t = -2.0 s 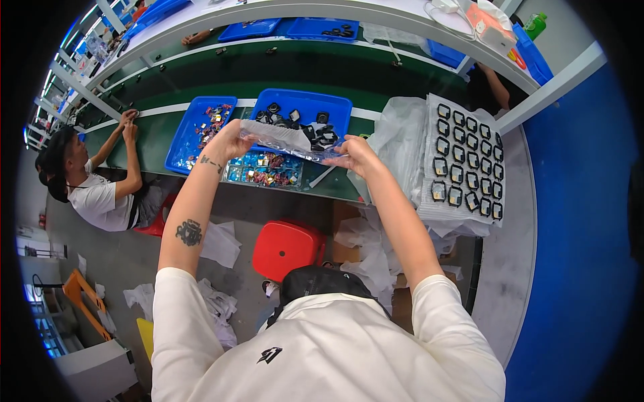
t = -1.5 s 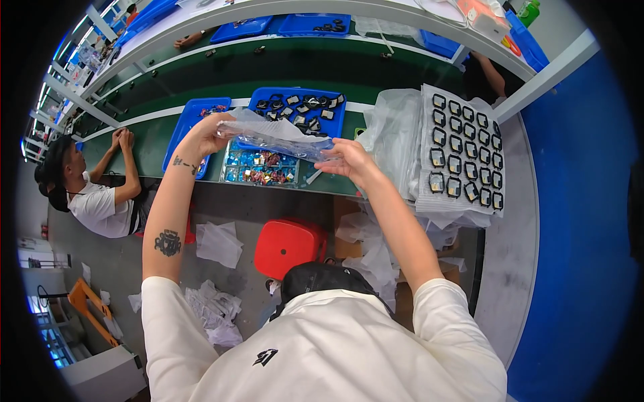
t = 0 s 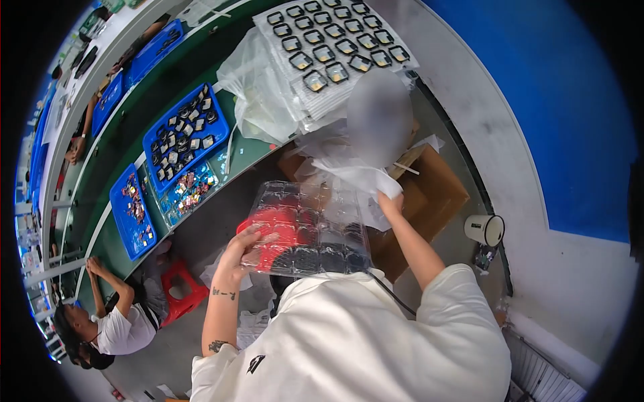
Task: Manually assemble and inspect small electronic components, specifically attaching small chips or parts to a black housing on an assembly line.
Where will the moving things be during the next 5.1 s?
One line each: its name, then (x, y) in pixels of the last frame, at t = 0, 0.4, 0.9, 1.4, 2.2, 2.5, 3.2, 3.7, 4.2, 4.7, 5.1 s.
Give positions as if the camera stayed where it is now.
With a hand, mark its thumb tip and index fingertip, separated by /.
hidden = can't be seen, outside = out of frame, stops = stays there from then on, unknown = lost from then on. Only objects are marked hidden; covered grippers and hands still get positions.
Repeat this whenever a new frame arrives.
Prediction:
clear plastic blister tray: (307, 229) (352, 239) (417, 204) hidden hidden hidden hidden hidden hidden hidden hidden
white foam liner sheet: (360, 186) (362, 185) (349, 174) (349, 174) hidden hidden hidden hidden hidden hidden hidden
small translucent square screen piece: hidden hidden hidden hidden (170, 128) (162, 126) (164, 126) (179, 119) (162, 120) (148, 127) (145, 130)
black square housing: hidden hidden hidden hidden (171, 126) (171, 126) (171, 126) (173, 126) (175, 127) (144, 131) (140, 134)
left hand: (256, 233)/(262, 224) (323, 220)/(323, 204) (348, 216)/(344, 208) (190, 246)/(189, 241) (173, 127)/(170, 116) (163, 127)/(160, 126) (166, 128)/(165, 127) (180, 120)/(178, 120) (160, 121)/(158, 119) (144, 127)/(147, 124) (139, 134)/(143, 128)
right hand: (375, 187)/(381, 183) (387, 164)/(393, 155) (421, 222)/(421, 219) (302, 178)/(303, 176) (255, 141)/(258, 129) (254, 138)/(259, 130) (224, 146)/(222, 145) (204, 165)/(202, 164) (174, 127)/(178, 115) (153, 133)/(140, 123) (151, 135)/(137, 124)

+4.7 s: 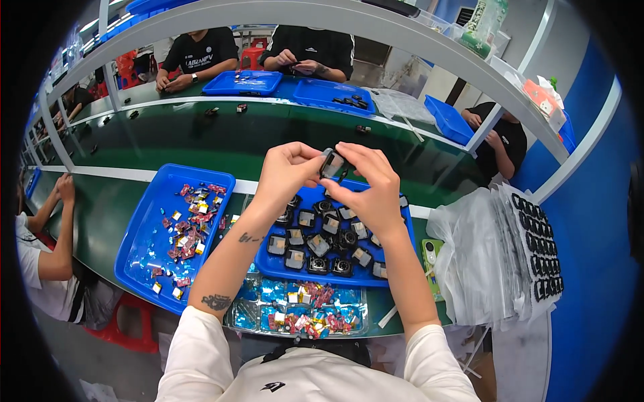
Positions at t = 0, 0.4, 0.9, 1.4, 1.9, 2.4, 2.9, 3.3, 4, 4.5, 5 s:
small translucent square screen piece: (331, 164) (346, 167) (356, 177) (359, 180) (357, 169) (461, 189) (457, 191) (454, 192) (443, 196) hidden hidden
black square housing: (332, 164) (349, 165) (357, 174) (362, 178) (359, 169) (464, 190) (492, 203) (456, 193) (446, 197) (396, 210) (399, 202)
red circuit board with battery: (228, 221) (228, 221) (228, 221) (228, 221) (228, 221) (228, 221) (228, 221) (228, 221) (232, 220) (359, 193) (359, 192)
left hand: (320, 155)/(320, 156) (333, 159)/(337, 157) (345, 177)/(345, 167) (351, 178)/(346, 182) (358, 186)/(351, 188) (195, 294)/(262, 181) (63, 338)/(59, 317) (228, 200)/(236, 172) (225, 216)/(226, 212) (352, 186)/(348, 170) (349, 199)/(348, 191)
right hand: (331, 179)/(340, 147) (339, 182)/(352, 144) (363, 165)/(358, 161) (370, 162)/(362, 163) (366, 161)/(363, 159) (475, 173)/(467, 157) (510, 190)/(512, 166) (472, 170)/(471, 153) (456, 177)/(448, 161) (361, 200)/(367, 189) (368, 195)/(371, 187)

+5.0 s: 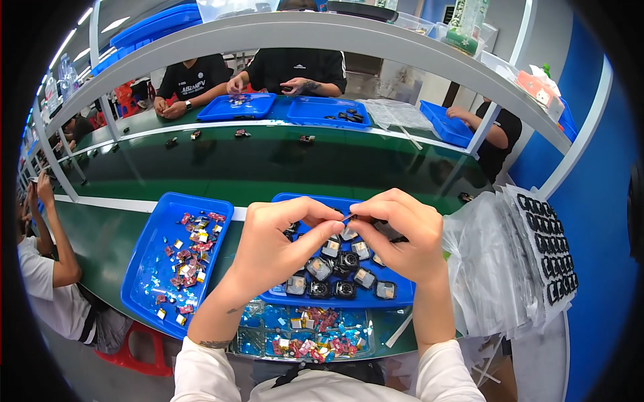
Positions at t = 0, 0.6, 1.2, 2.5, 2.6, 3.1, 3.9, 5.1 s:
black square housing: (387, 227) (404, 226) (400, 217) (390, 227) (389, 228) (382, 211) (375, 197) (334, 208)
red circuit board with battery: (346, 218) (364, 230) (337, 217) (334, 212) (334, 213) (348, 254) (339, 206) (308, 211)
left hand: (336, 227)/(335, 218) (360, 231)/(351, 219) (355, 224)/(348, 222) (359, 214)/(357, 216) (360, 218)/(360, 219) (373, 279)/(371, 274) (351, 206)/(352, 204) (327, 205)/(327, 202)
right hand: (357, 220)/(358, 212) (374, 227)/(375, 219) (372, 215)/(370, 207) (382, 200)/(386, 210) (381, 202)/(386, 211) (375, 176)/(377, 188) (363, 201)/(361, 179) (337, 206)/(330, 186)

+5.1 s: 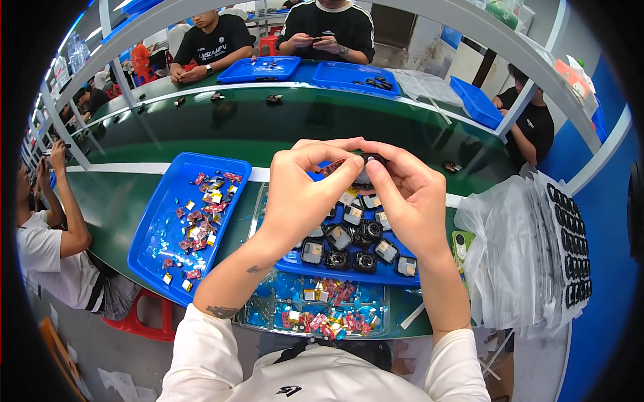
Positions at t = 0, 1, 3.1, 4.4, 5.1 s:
black square housing: (366, 169) (391, 161) hidden (428, 170) (428, 170)
red circuit board with battery: (337, 169) (376, 162) hidden (426, 172) (426, 172)
red circuit board with battery: hidden hidden (314, 287) (385, 175) (346, 165)
left hand: (359, 164)/(359, 161) (368, 165)/(365, 159) (304, 284)/(301, 275) (379, 189)/(370, 175) (375, 172)/(369, 170)
right hand: (370, 166)/(363, 144) (389, 160)/(389, 145) (363, 218)/(363, 203) (399, 174)/(403, 157) (391, 166)/(385, 159)

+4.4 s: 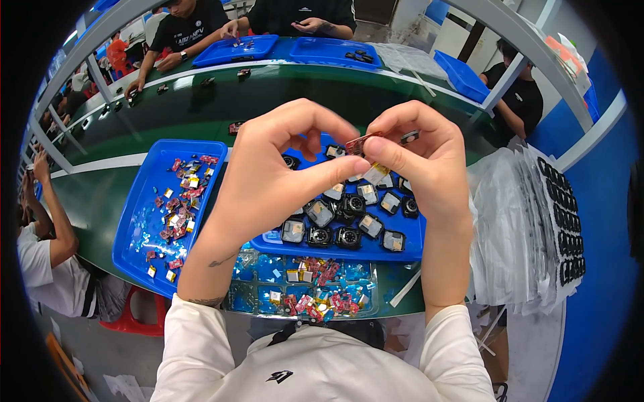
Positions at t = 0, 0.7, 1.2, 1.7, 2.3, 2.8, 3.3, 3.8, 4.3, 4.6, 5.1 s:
red circuit board with battery: (360, 144) (313, 137) (312, 141) (293, 126) (304, 130) (303, 130) (305, 132) (318, 140) (353, 132) (355, 131) (356, 121)
black square housing: (319, 213) (319, 213) (319, 213) (314, 212) (346, 136) (346, 133) (345, 135) (353, 138) (371, 128) (367, 127) (365, 120)
left hand: (355, 159)/(345, 145) (349, 141)/(344, 140) (356, 149)/(352, 150) (336, 133)/(337, 130) (330, 129)/(329, 125) (332, 128)/(331, 126) (331, 127)/(330, 127) (342, 134)/(340, 126) (347, 142)/(346, 135) (346, 131)/(343, 123) (326, 101)/(324, 107)
right hand: (376, 142)/(381, 124) (368, 135)/(361, 128) (380, 125)/(366, 137) (320, 217)/(313, 199) (348, 130)/(344, 105) (344, 134)/(346, 107) (347, 130)/(345, 111) (361, 127)/(356, 112) (373, 117)/(377, 107) (368, 124)/(376, 113) (378, 114)/(382, 100)

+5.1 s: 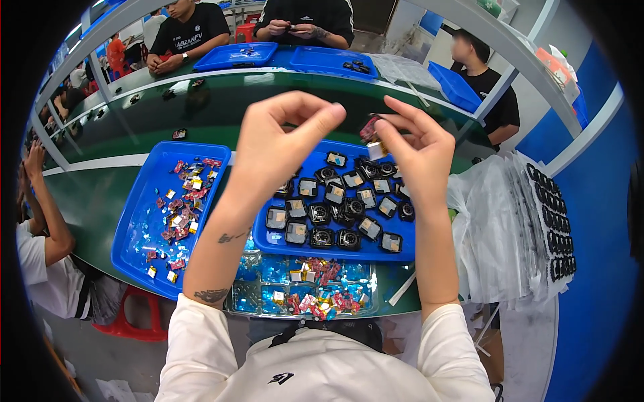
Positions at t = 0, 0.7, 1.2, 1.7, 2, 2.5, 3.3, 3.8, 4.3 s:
red circuit board with battery: (370, 130) (371, 139) (371, 145) stops
black square housing: (376, 129) (375, 138) (373, 145) stops
red circuit board with battery: hidden hidden hidden hidden (307, 254) (366, 142) (370, 154) (370, 151) (372, 157)
left hand: (340, 110)/(336, 115) (295, 72)/(303, 74) (339, 99)/(337, 104) (347, 105)/(345, 107) (351, 111)/(349, 106) (347, 137)/(348, 132) (356, 157)/(350, 157) (359, 160)/(352, 159) (365, 158)/(361, 145)
right hand: (382, 123)/(386, 111) (389, 132)/(391, 128) (319, 283)/(316, 274) (305, 315)/(306, 294) (310, 265)/(310, 251) (370, 164)/(370, 153) (380, 151)/(387, 148) (386, 137)/(383, 135) (379, 154)/(378, 147)

